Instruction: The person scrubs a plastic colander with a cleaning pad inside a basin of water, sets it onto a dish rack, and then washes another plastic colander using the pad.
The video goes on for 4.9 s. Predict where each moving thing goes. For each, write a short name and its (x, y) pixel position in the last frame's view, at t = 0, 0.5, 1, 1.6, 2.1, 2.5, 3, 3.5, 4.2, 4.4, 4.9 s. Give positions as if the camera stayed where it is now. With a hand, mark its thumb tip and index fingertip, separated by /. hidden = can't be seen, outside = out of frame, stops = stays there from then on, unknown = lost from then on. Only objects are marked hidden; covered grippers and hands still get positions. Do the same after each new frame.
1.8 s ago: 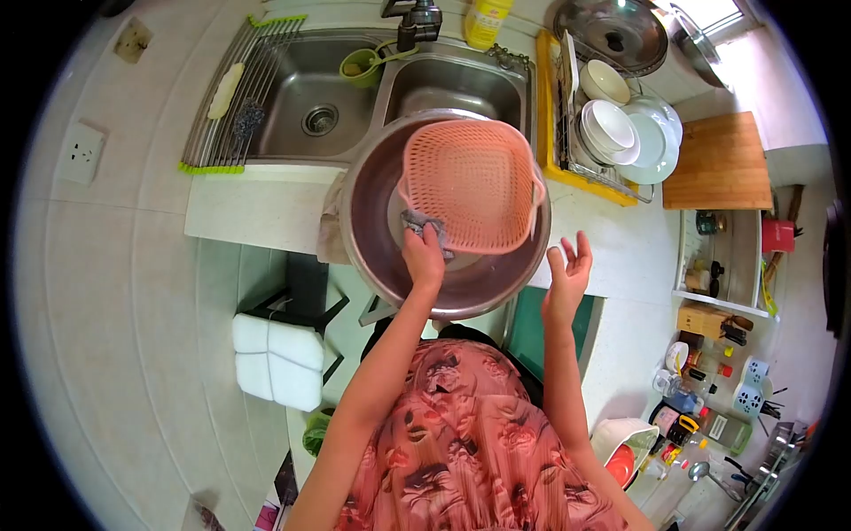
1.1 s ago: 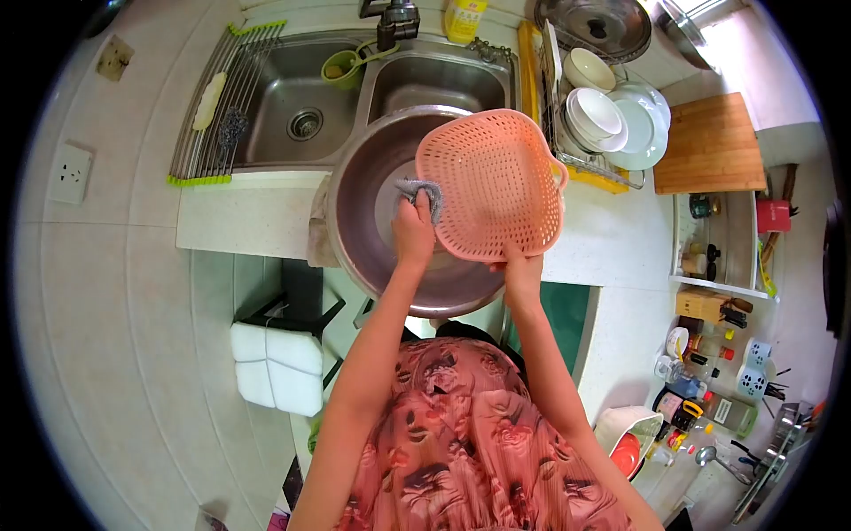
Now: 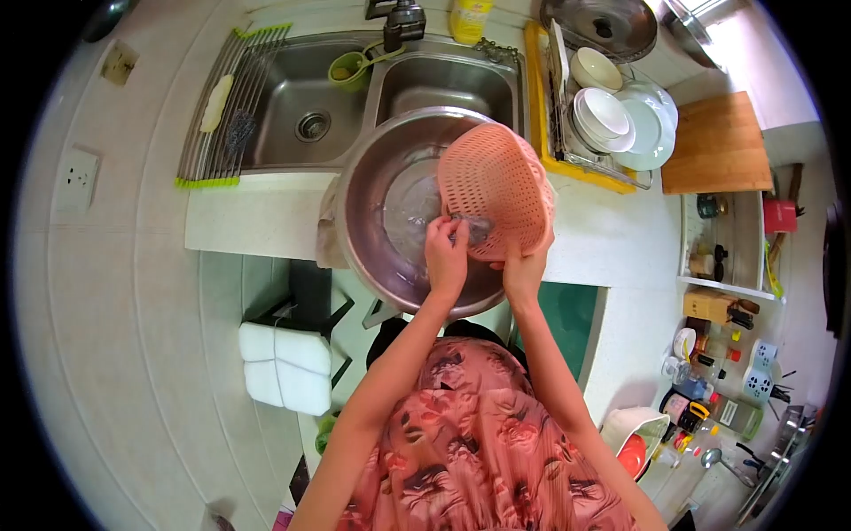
pink plastic colander: (495, 191) (499, 208) (499, 193) (493, 197) (491, 208) (493, 191) (494, 191) (496, 202) (504, 190) (486, 195) (501, 193)
grey cleaning pad: (468, 228) (442, 202) (459, 236) (426, 212) (434, 161) (431, 200) (397, 187) (446, 163) (406, 199) (426, 206) (449, 219)
left hand: (466, 227)/(453, 219) (443, 195)/(433, 200) (454, 226)/(453, 230) (427, 232)/(433, 214) (439, 171)/(431, 153) (442, 197)/(432, 188) (407, 202)/(401, 185) (433, 181)/(440, 164) (408, 212)/(407, 199) (435, 218)/(426, 212) (450, 224)/(433, 217)
right hand: (514, 241)/(542, 216) (529, 253)/(537, 233) (524, 255)/(545, 220) (524, 237)/(552, 203) (520, 261)/(542, 223) (515, 254)/(548, 220) (524, 239)/(548, 204) (525, 256)/(542, 225) (533, 238)/(562, 206) (513, 241)/(545, 210) (516, 259)/(553, 227)

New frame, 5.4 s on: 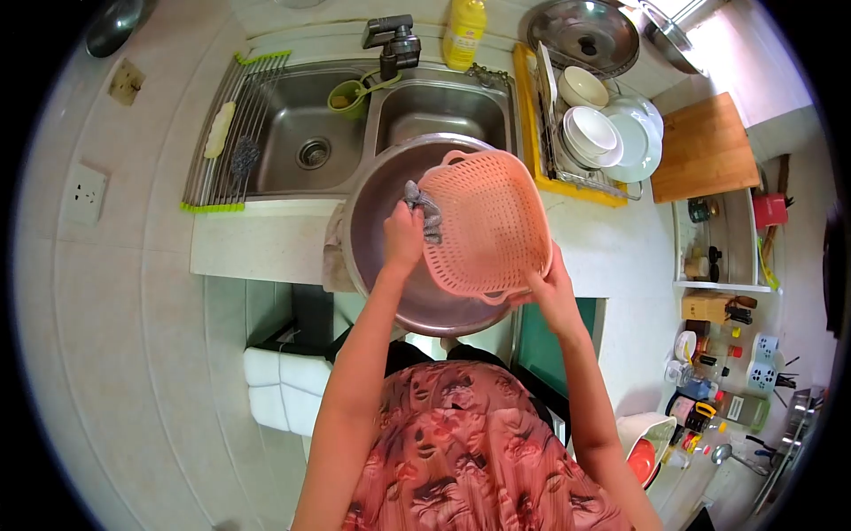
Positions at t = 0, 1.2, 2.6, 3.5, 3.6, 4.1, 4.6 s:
pink plastic colander: (484, 224) (492, 228) (496, 210) (443, 227) (442, 225) (400, 237) (400, 246)
grey cleaning pad: (423, 210) (418, 218) (425, 209) (440, 206) (442, 206) (448, 205) (476, 228)
left hand: (421, 207)/(415, 210) (417, 220)/(410, 211) (481, 255)/(481, 238) (435, 263)/(404, 231) (473, 259)/(452, 228) (353, 254)/(359, 237) (355, 247)/(356, 238)
right hand: (525, 273)/(538, 233) (530, 263)/(547, 232) (540, 257)/(562, 221) (477, 255)/(495, 230) (470, 266)/(498, 219) (484, 228)/(473, 206) (481, 245)/(485, 235)

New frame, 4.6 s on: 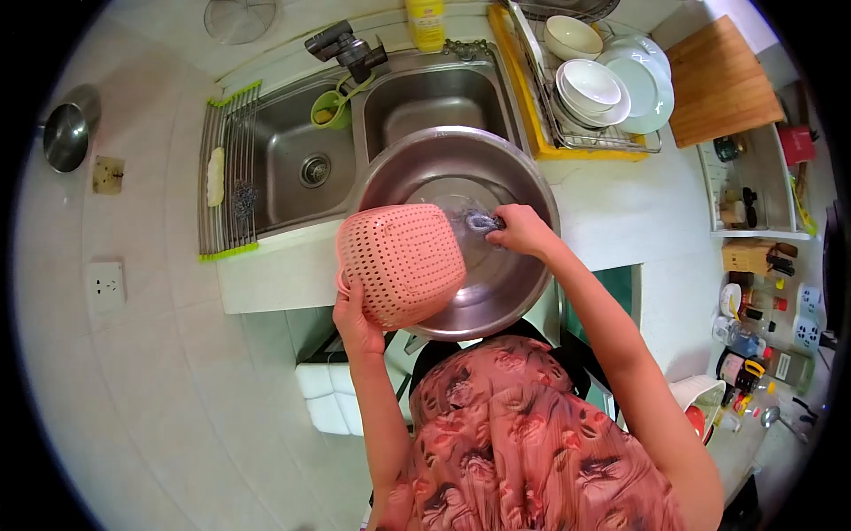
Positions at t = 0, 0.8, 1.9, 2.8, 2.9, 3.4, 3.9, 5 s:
pink plastic colander: (400, 264) (404, 249) (407, 240) (429, 249) (434, 245) (430, 240) (422, 238) (418, 240)
grey cleaning pad: (483, 222) (442, 237) (470, 223) (473, 206) (487, 209) (481, 199) (479, 218) (407, 207)
left hand: (354, 278)/(356, 265) (360, 253)/(363, 243) (347, 257)/(355, 244) (374, 266)/(376, 251) (382, 268)/(383, 252) (394, 265)/(391, 249) (389, 269)/(389, 277) (392, 271)/(388, 284)
right hand: (490, 241)/(493, 228) (444, 255)/(447, 229) (474, 230)/(474, 214) (477, 203)/(473, 202) (486, 197)/(476, 198) (483, 189)/(473, 183) (476, 236)/(472, 218) (425, 209)/(412, 201)

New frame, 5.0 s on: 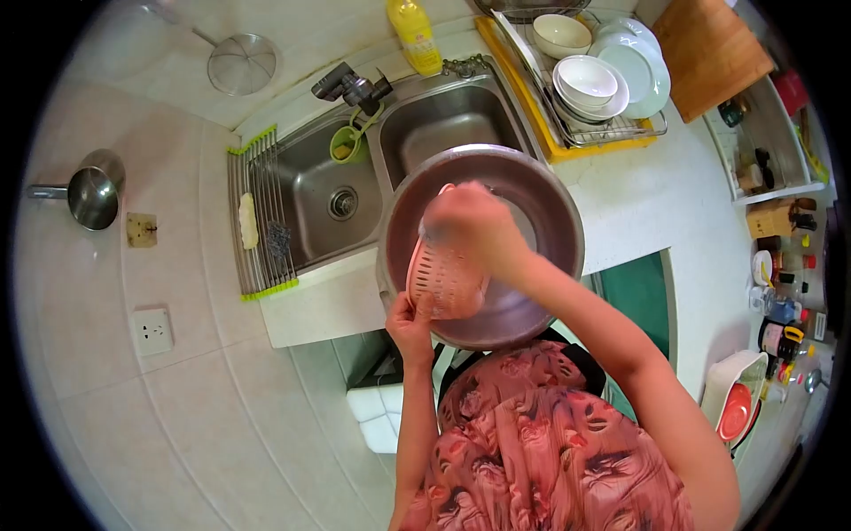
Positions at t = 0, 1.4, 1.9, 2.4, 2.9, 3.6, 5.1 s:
pink plastic colander: (448, 259) (450, 284) (455, 265) (450, 262) (451, 262) (443, 271) (450, 263)
grey cleaning pad: (433, 230) (504, 234) (477, 237) (438, 268) (480, 219) (502, 233) (467, 240)
left hand: (427, 290)/(425, 302) (441, 299)/(421, 269) (455, 279)/(438, 254) (465, 284)/(446, 255) (450, 291)/(431, 260) (431, 295)/(416, 267) (455, 299)/(435, 264)
right hand: (449, 230)/(436, 224) (511, 241)/(498, 228) (485, 241)/(479, 225) (455, 268)/(442, 262) (495, 216)/(487, 203) (517, 254)/(513, 246) (476, 259)/(470, 240)

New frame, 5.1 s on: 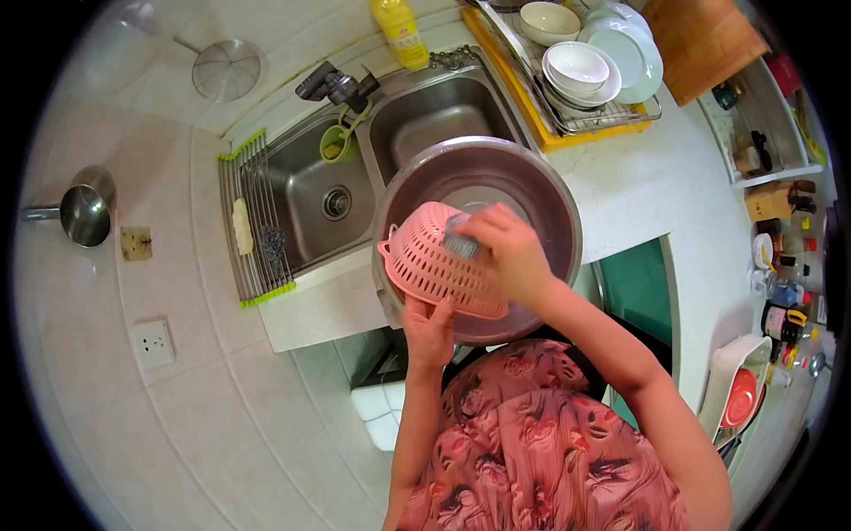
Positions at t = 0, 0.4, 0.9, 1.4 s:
pink plastic colander: (444, 260) (442, 264) (428, 272) (426, 274)
grey cleaning pad: (460, 236) (478, 225) (501, 201) (505, 217)
left hand: (450, 297)/(429, 261) (438, 314)/(426, 279) (381, 296)/(391, 276) (383, 293)/(387, 272)
right hand: (469, 255)/(463, 236) (488, 237)/(483, 216) (508, 218)/(502, 208) (524, 224)/(524, 214)

